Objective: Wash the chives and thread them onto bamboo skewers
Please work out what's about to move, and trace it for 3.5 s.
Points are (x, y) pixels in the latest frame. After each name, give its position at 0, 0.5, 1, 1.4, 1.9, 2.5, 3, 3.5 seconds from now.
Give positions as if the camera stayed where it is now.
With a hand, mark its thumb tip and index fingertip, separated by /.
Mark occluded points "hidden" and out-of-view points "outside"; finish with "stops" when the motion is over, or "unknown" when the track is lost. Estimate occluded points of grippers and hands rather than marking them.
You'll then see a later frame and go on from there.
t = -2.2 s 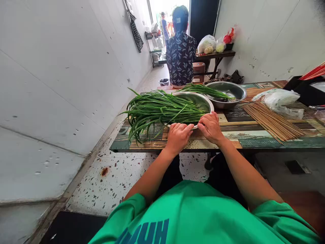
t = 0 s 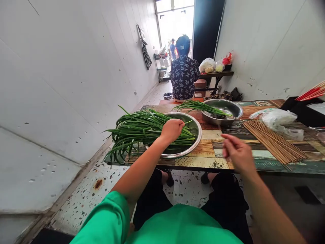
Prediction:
bamboo skewer: (225, 144) (205, 163) (207, 163) (207, 164) (206, 164) (209, 167) (205, 161) (205, 161)
single chive stalk: (185, 123) (188, 128) (188, 127) (189, 127) (189, 127) (192, 131) (191, 144) (191, 144)
left hand: (183, 124)/(184, 128) (187, 129)/(191, 130) (187, 128)/(191, 128) (187, 128)/(191, 128) (187, 129)/(191, 129) (192, 133)/(197, 133) (183, 127)/(186, 127) (186, 131)/(188, 132)
right hand: (223, 139)/(220, 135) (199, 152)/(195, 146) (203, 150)/(199, 145) (201, 150)/(198, 145) (201, 150)/(197, 145) (200, 146)/(198, 145) (197, 144)/(196, 148) (197, 145)/(196, 149)

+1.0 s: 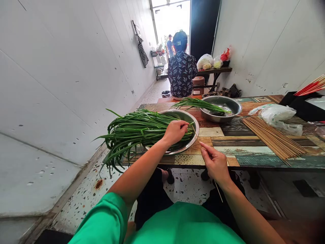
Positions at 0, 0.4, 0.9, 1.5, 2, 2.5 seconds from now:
single chive stalk: (187, 125) (188, 125) (188, 125) (191, 130) (191, 143) (191, 143)
left hand: (186, 127)/(190, 126) (186, 127)/(190, 126) (186, 127)/(190, 127) (191, 131)/(196, 131) (182, 126)/(185, 125) (185, 129)/(187, 130)
right hand: (202, 149)/(198, 143) (200, 148)/(197, 143) (200, 148)/(197, 143) (200, 144)/(197, 143) (196, 143)/(195, 146) (197, 143)/(196, 147)

